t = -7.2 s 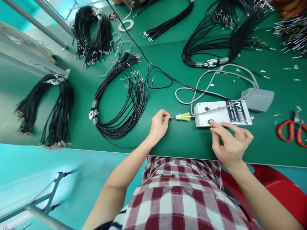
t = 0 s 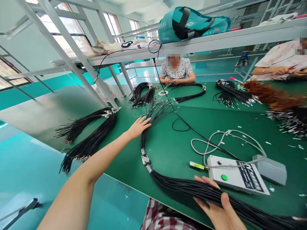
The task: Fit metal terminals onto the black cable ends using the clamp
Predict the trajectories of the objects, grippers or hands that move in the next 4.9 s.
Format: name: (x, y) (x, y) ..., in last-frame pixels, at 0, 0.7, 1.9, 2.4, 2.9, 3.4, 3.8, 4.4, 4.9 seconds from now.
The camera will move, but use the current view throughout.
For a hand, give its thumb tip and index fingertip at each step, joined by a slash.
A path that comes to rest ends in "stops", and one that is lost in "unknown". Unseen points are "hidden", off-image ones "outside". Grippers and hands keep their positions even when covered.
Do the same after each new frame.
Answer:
black cable bundle with taped middle: (146, 160) (140, 166) (151, 146) (148, 145) (144, 139) stops
left hand: (144, 129)/(150, 125) (126, 135)/(125, 138) (163, 125)/(160, 123) (165, 184)/(164, 174) (174, 181)/(178, 173) (167, 177)/(168, 176) (160, 166)/(162, 165) (148, 162)/(149, 163) (149, 163)/(147, 163)
right hand: (227, 190)/(205, 180) (210, 203)/(190, 196) (203, 193)/(192, 183) unknown

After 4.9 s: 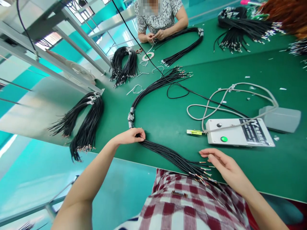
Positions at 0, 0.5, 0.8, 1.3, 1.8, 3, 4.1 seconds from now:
left hand: (144, 140)/(143, 140) (143, 134)/(142, 135) (176, 148)/(179, 149) (184, 149)/(183, 153) (200, 150)/(202, 154) (201, 151)/(199, 149) (194, 151)/(196, 153)
right hand: (208, 154)/(201, 152) (208, 155)/(201, 152) (208, 154)/(202, 151) (208, 162)/(204, 153) (208, 150)/(205, 147) (200, 147)/(199, 149) (201, 152)/(199, 155)

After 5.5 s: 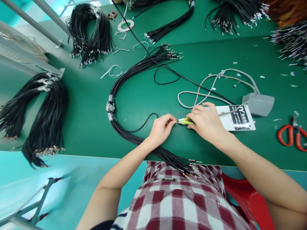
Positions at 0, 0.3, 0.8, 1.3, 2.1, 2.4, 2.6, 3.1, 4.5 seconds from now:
black cable bundle with taped middle: (111, 107) (111, 107) (112, 107) (112, 107) (112, 106) (111, 108) (111, 108) (112, 109) (117, 108)
left hand: (175, 120)/(176, 123) (175, 120)/(176, 122) (176, 120)/(178, 122) (176, 121)/(177, 122) (158, 61)/(155, 59) (167, 95)/(166, 94) (166, 152)/(168, 151) (165, 150)/(165, 150) (197, 140)/(195, 143)
right hand: (190, 121)/(189, 121) (189, 119)/(190, 123) (190, 120)/(189, 120) (219, 139)/(216, 139) (212, 149)/(208, 146) (212, 148)/(209, 145) (209, 147)/(207, 144) (209, 146)/(206, 144) (202, 137)/(199, 139)

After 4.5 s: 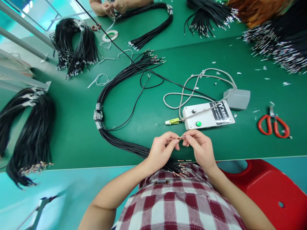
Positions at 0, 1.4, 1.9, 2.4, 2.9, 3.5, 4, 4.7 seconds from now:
black cable bundle with taped middle: (98, 116) (87, 119) (90, 116) (95, 115) (98, 115) (99, 115) (97, 115) (94, 113)
left hand: (180, 138)/(180, 141) (181, 140)/(183, 142) (169, 134)/(171, 139) (163, 126)/(162, 131) (162, 122)/(160, 125) (163, 122)/(163, 124) (163, 122)/(162, 124) (134, 70)/(130, 71)
right hand: (185, 135)/(183, 137) (183, 140)/(183, 145) (182, 139)/(180, 143) (174, 125)/(173, 124) (174, 119)/(175, 121) (179, 123)/(177, 118) (200, 133)/(200, 134) (195, 145)/(190, 143)

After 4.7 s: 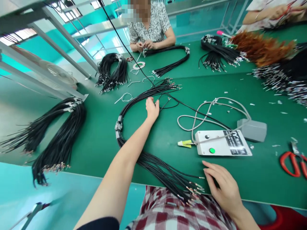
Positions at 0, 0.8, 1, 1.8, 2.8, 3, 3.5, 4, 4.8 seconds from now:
black cable bundle with taped middle: (119, 127) (124, 130) (124, 130) (123, 131) (127, 131) (127, 130) (126, 130) stops
left hand: (156, 95)/(153, 96) (179, 177)/(177, 178) (177, 176)/(176, 179) (176, 179)/(175, 182) (193, 166)/(193, 170) (193, 166)/(191, 168) (190, 165)/(187, 167) (190, 165)/(187, 167) (188, 162)/(188, 163)
right hand: (207, 174)/(203, 171) (211, 169)/(208, 167) (211, 169)/(208, 166) (203, 173)/(196, 169) (203, 168)/(200, 165) (201, 161)/(196, 162) (197, 171)/(192, 166) (193, 161)/(192, 163) (192, 163)/(191, 168)

